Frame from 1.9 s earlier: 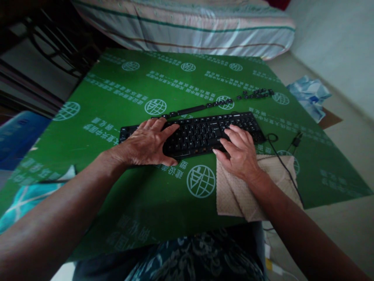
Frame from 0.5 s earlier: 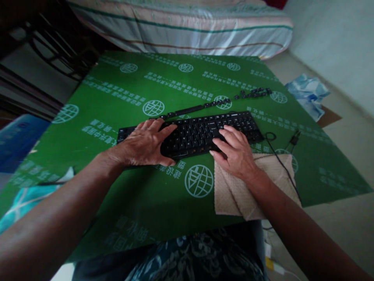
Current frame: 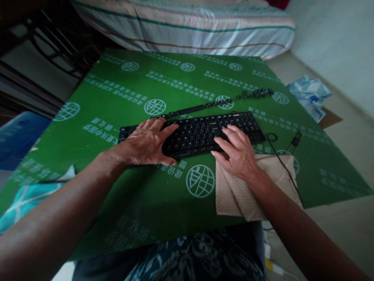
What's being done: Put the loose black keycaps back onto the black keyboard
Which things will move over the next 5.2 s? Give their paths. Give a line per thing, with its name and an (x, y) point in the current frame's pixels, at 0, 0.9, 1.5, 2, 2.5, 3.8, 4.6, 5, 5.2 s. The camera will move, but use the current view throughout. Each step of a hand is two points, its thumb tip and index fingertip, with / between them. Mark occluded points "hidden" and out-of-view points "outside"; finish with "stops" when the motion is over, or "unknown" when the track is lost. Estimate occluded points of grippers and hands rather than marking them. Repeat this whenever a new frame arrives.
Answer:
black keyboard: (193, 137) (193, 133) (194, 130) (194, 130) (194, 128) (191, 137) stops
left hand: (176, 163)/(176, 125) (173, 158)/(175, 121) (172, 151)/(175, 119) (171, 151)/(176, 120) (169, 143)/(175, 119) (177, 164)/(175, 127) stops
right hand: (214, 151)/(215, 142) (227, 141)/(229, 127) (225, 143)/(228, 130) (223, 144)/(226, 131) (223, 143)/(230, 126) (211, 155)/(208, 145) (214, 151)/(215, 141) (215, 150)/(217, 140) (218, 148)/(219, 135)

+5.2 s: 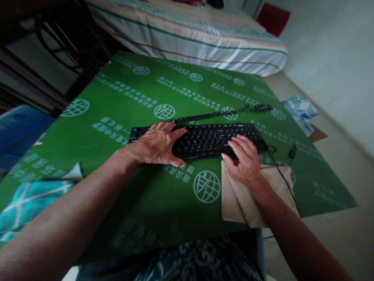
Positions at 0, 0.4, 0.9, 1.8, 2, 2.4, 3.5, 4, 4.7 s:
left hand: (185, 165)/(185, 130) (185, 156)/(187, 127) (184, 159)/(187, 126) (185, 166)/(186, 129) stops
right hand: (225, 155)/(227, 143) (226, 154)/(232, 137) (225, 154)/(230, 140) (221, 156)/(225, 147) (220, 157)/(223, 147) (219, 158)/(222, 147) (222, 156)/(223, 149) (224, 156)/(225, 148) (221, 158)/(221, 149)

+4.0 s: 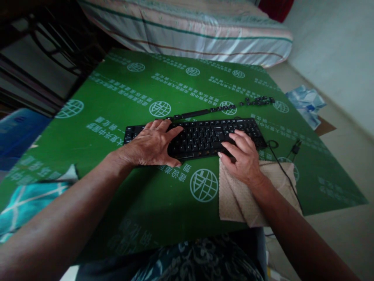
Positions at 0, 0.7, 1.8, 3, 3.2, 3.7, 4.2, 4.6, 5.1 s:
black keyboard: (198, 140) (198, 140) (198, 140) (203, 132) (204, 131) (200, 138) (184, 129) stops
left hand: (181, 165)/(180, 129) (179, 165)/(180, 128) (180, 164)/(181, 128) (174, 147)/(182, 122) (175, 150)/(182, 121) (177, 166)/(177, 129) (163, 166)/(166, 131) (208, 179)/(205, 147) (209, 174)/(207, 149)
right hand: (221, 154)/(222, 145) (218, 155)/(218, 146) (238, 144)/(236, 132) (245, 142)/(252, 127) (249, 140)/(257, 125) (251, 138)/(256, 129) (241, 141)/(246, 131) stops

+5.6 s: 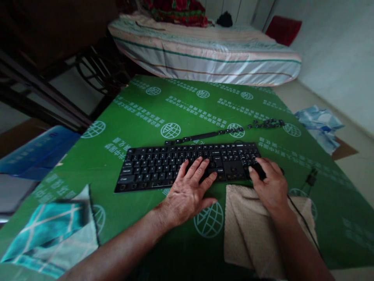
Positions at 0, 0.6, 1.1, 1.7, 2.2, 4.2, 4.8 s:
small black keycap: hidden hidden hidden hidden hidden (248, 116) (234, 158)
left hand: (216, 201)/(216, 174) (214, 195)/(213, 173) (205, 185)/(203, 167) (201, 181)/(200, 165) (199, 180)/(199, 165) unknown
right hand: (252, 168)/(255, 158) (252, 167)/(255, 157) (260, 165)/(260, 155) (256, 164)/(258, 154) (257, 162)/(256, 152) (246, 119)/(246, 118) (235, 159)/(229, 160)

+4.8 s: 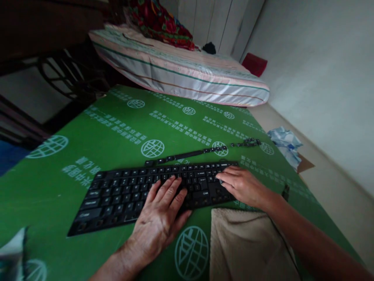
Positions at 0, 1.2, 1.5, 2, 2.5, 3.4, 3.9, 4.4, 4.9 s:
small black keycap: (221, 180) (221, 193) (221, 193) (221, 191) (222, 191) (223, 193) (223, 192) hidden hidden
right hand: (222, 182)/(216, 182) (223, 194)/(219, 195) (222, 194)/(218, 193) (221, 193)/(218, 191) (223, 194)/(220, 192) (223, 194)/(220, 193) (223, 194)/(221, 192) (223, 202)/(218, 193) (221, 205)/(218, 193)

